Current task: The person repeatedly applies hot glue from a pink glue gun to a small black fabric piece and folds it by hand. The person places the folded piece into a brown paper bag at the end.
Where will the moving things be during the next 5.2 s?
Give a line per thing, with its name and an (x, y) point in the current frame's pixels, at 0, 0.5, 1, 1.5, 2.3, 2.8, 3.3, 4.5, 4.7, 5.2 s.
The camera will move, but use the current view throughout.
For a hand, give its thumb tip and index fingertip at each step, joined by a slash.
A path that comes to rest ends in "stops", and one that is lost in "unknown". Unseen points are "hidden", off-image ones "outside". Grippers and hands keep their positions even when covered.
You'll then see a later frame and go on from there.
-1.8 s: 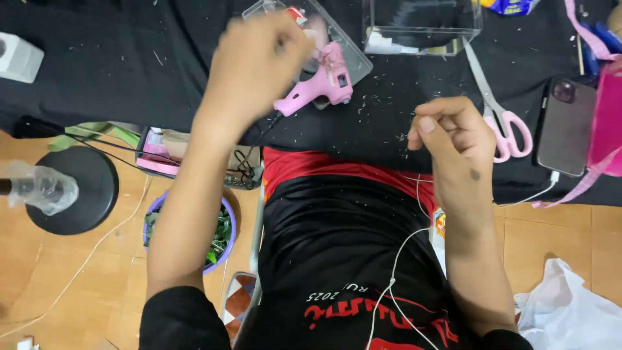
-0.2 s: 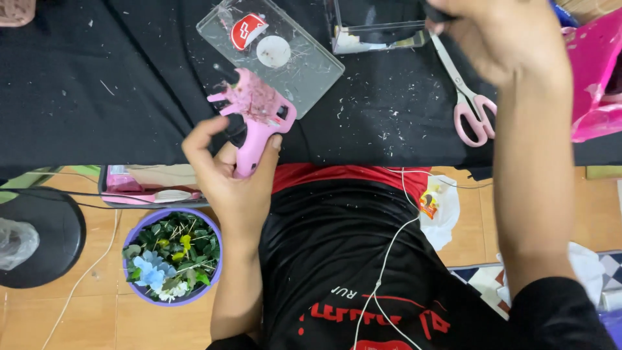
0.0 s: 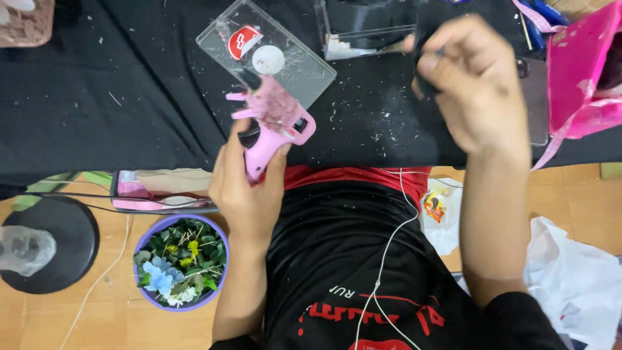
pink hot glue gun: (273, 122) (367, 212) (368, 196) (366, 186) (370, 195) (307, 107) (317, 107) stops
small black fabric piece: (428, 60) (441, 132) (435, 140) (428, 143) (431, 139) (427, 140) (417, 141) (415, 145) stops
left hand: (283, 145)/(245, 125) (370, 234)/(355, 196) (365, 224)/(350, 188) (357, 209)/(347, 184) (359, 218)/(346, 191) (297, 133)/(277, 100) (392, 165)/(386, 164) (394, 174)/(395, 169) (390, 172)/(382, 175) (397, 172)/(372, 125)
right hand: (420, 61)/(434, 43) (416, 151)/(434, 107) (411, 157)/(425, 117) (406, 157)/(418, 119) (412, 153)/(421, 114) (424, 155)/(439, 103) (416, 156)/(436, 99) (405, 159)/(424, 114) (400, 165)/(419, 124) (398, 169)/(421, 124)

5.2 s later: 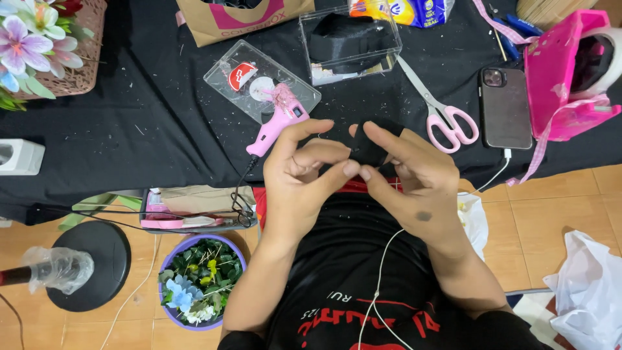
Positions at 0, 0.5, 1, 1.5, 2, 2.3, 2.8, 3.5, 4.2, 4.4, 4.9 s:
small black fabric piece: (369, 146) (357, 146) (354, 163) (379, 192) (349, 204) (351, 186) (343, 190) (339, 185) (350, 200) (348, 196) (350, 187)
left hand: (354, 168)/(331, 128) (336, 156)/(306, 119) (331, 163)/(320, 122) (364, 183)/(371, 140) (340, 205)/(324, 153) (359, 210)/(329, 161) (350, 203)/(324, 163) (343, 199)/(312, 157) (354, 212)/(339, 158) (352, 212)/(338, 159) (356, 206)/(327, 155)
right hand: (361, 167)/(371, 125) (364, 160)/(371, 127) (375, 180)/(371, 173) (404, 201)/(397, 201) (365, 196)/(397, 179) (373, 189)/(396, 182) (365, 195)/(385, 190) (360, 198)/(358, 200) (366, 208)/(398, 203) (364, 207)/(394, 196) (360, 194)/(392, 173)

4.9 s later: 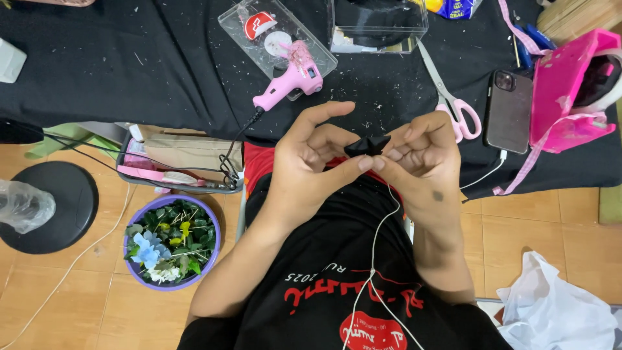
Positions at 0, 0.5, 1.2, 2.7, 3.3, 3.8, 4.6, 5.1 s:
pink hot glue gun: (294, 77) (294, 77) (294, 77) (294, 77) (294, 77) (268, 41) (348, 148) (347, 139)
small black fabric piece: (366, 147) (362, 133) (359, 146) hidden hidden hidden hidden hidden
small black fabric piece: hidden hidden hidden hidden hidden outside (412, 115) (420, 116)
left hand: (370, 164)/(350, 109) (359, 147)/(361, 140) (370, 160)/(363, 171) outside (293, 88)/(266, 57) (274, 84)/(281, 69) (351, 166)/(336, 151) (350, 158)/(334, 143)
right hand: (373, 158)/(411, 140) (375, 150)/(384, 143) (373, 150)/(370, 159) (460, 71)/(477, 37) (360, 23)/(364, 2) outside (406, 126)/(417, 89) (411, 125)/(421, 87)

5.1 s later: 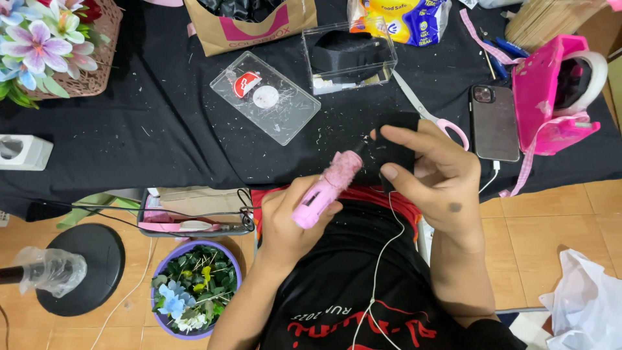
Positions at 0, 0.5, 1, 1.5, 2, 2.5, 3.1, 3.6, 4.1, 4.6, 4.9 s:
pink hot glue gun: (328, 187) (336, 202) (334, 197) (298, 145) (282, 130) stops
small black fabric piece: (396, 152) (395, 150) (393, 152) (393, 153) (377, 147) (366, 157) (369, 156) (362, 167) (361, 171) stops
left hand: (338, 199)/(324, 186) (343, 206)/(331, 196) (342, 205)/(329, 195) (297, 166)/(282, 138) (350, 182)/(349, 157) (355, 177)/(343, 168) (352, 171)/(352, 167) (359, 198)/(340, 154) (357, 194)/(350, 178) (352, 196)/(344, 191) (350, 193)/(347, 185)
right hand: (389, 160)/(391, 127) (388, 165)/(387, 129) (387, 164)/(384, 130) (395, 162)/(391, 123) (369, 156)/(379, 117) (364, 177)/(374, 137) (361, 171)/(370, 140) (364, 175)/(374, 140) (363, 178)/(370, 139) (358, 180)/(365, 145) (356, 185)/(361, 149)

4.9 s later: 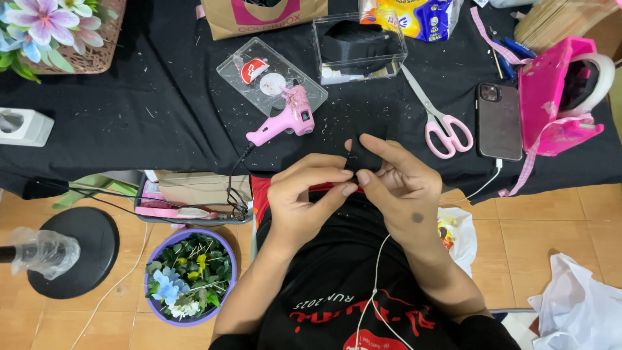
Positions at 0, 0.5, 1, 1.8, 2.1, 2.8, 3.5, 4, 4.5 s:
small black fabric piece: (363, 158) (359, 157) (354, 158) (340, 154) (334, 161) (341, 169) (397, 138) (406, 135) (398, 137)
left hand: (353, 179)/(351, 171) (344, 175)/(333, 161) (345, 175)/(326, 142) (319, 155)/(315, 143) (317, 160)/(303, 143) (328, 161)/(335, 150) (375, 141)/(362, 91) (396, 145)/(383, 103) (392, 147)/(379, 109)
right hand: (359, 173)/(367, 136) (356, 173)/(360, 136) (349, 183)/(354, 139) (357, 169)/(362, 138) (362, 162)/(356, 140) (357, 176)/(353, 173) (396, 151)/(426, 143) (410, 147)/(437, 133) (426, 143)/(435, 144)

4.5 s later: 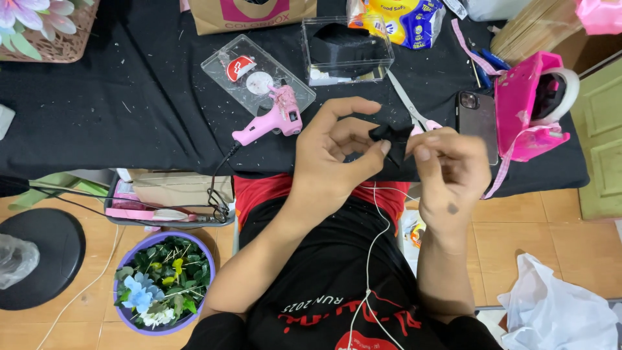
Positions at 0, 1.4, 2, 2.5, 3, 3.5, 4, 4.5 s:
pink hot glue gun: (275, 116) (275, 116) (275, 116) (275, 116) (275, 116) (275, 116) (264, 89) (309, 164)
small black fabric piece: (393, 139) (395, 129) (380, 136) hidden hidden hidden hidden hidden
small black fabric piece: hidden hidden hidden hidden hidden hidden (397, 117) (381, 137)
left hand: (388, 149)/(376, 112) (385, 146)/(367, 92) (376, 151)/(359, 111) (285, 22)/(277, 11) unknown
right hand: (419, 146)/(428, 148) (397, 145)/(398, 128) (387, 146)/(392, 155) (404, 127)/(400, 111) (345, 38)/(346, 31) (352, 26)/(361, 19) (391, 114)/(395, 89) (366, 155)/(376, 115)

